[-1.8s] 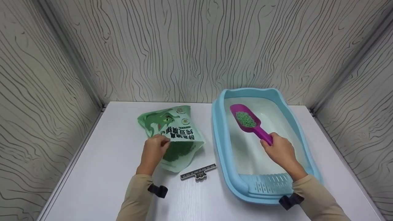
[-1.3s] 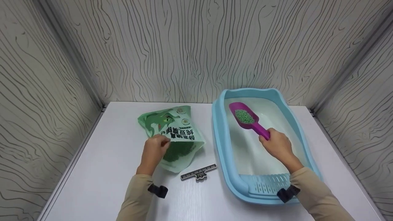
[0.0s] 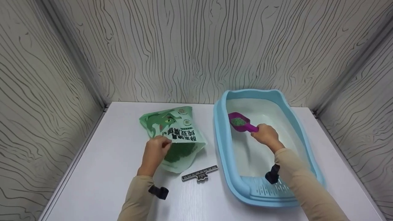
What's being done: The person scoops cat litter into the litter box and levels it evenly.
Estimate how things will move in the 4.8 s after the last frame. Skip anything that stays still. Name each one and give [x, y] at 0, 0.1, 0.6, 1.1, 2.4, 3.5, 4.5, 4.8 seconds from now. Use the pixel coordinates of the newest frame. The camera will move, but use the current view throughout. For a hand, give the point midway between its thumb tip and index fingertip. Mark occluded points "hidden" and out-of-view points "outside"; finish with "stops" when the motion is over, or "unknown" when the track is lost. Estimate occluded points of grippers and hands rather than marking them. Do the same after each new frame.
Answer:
purple plastic scoop: [242, 123] [242, 124] [240, 122] [238, 120] [239, 113] [242, 111] [245, 117] [246, 124]
right hand: [259, 139] [258, 138] [253, 133] [250, 133] [253, 127] [259, 124] [263, 135] [263, 141]

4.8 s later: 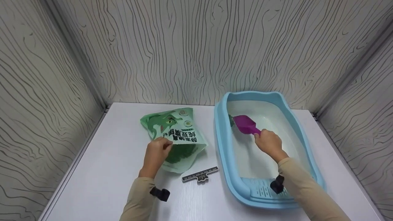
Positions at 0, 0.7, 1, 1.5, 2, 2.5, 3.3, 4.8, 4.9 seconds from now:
purple plastic scoop: [247, 126] [249, 131] [248, 137] [243, 146] [239, 147] [237, 148] [245, 147] [217, 158] [215, 159]
right hand: [263, 143] [265, 153] [263, 162] [256, 171] [252, 173] [250, 174] [262, 176] [238, 182] [236, 183]

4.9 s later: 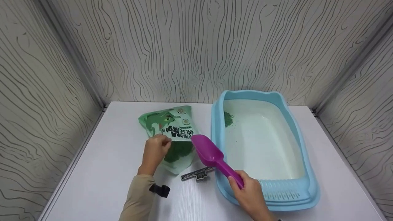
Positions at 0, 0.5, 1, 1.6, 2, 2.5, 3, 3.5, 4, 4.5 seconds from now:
purple plastic scoop: [213, 157] [207, 160] [204, 161] [196, 170] [190, 173] [186, 174] [183, 173] [177, 169] [175, 165] [174, 161]
right hand: [234, 180] [228, 182] [226, 185] [218, 191] [210, 191] [206, 189] [201, 189] [192, 184] [189, 181] [185, 181]

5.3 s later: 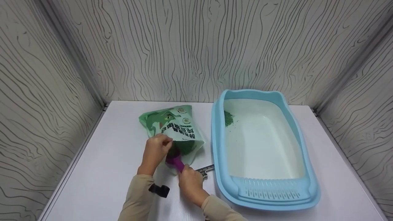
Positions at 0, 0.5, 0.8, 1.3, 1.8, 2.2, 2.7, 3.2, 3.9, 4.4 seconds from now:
purple plastic scoop: [175, 160] [176, 162] [176, 162] [178, 162] [181, 164] [182, 164] [182, 166] [184, 167] [187, 168] [189, 169]
right hand: [187, 177] [188, 185] [187, 183] [189, 185] [192, 186] [195, 188] [196, 191] [199, 192] [203, 196] [207, 198]

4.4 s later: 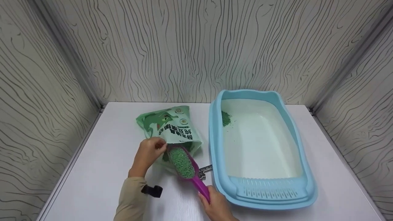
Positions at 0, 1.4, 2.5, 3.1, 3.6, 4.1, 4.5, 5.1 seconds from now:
purple plastic scoop: [187, 170] [194, 168] [203, 157] [211, 152] [220, 145] [226, 142] [231, 136] [239, 130]
right hand: [205, 199] [216, 198] [226, 187] [232, 182] [239, 175] [244, 171] [249, 166] [257, 160]

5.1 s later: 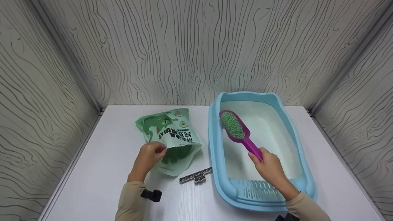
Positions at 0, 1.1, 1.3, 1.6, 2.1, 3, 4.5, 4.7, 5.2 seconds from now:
purple plastic scoop: [239, 132] [245, 122] [246, 122] [246, 120] [245, 121] [243, 122] [241, 122] [243, 122] [246, 122]
right hand: [257, 162] [263, 147] [262, 146] [262, 144] [261, 142] [258, 140] [255, 132] [256, 132] [259, 131]

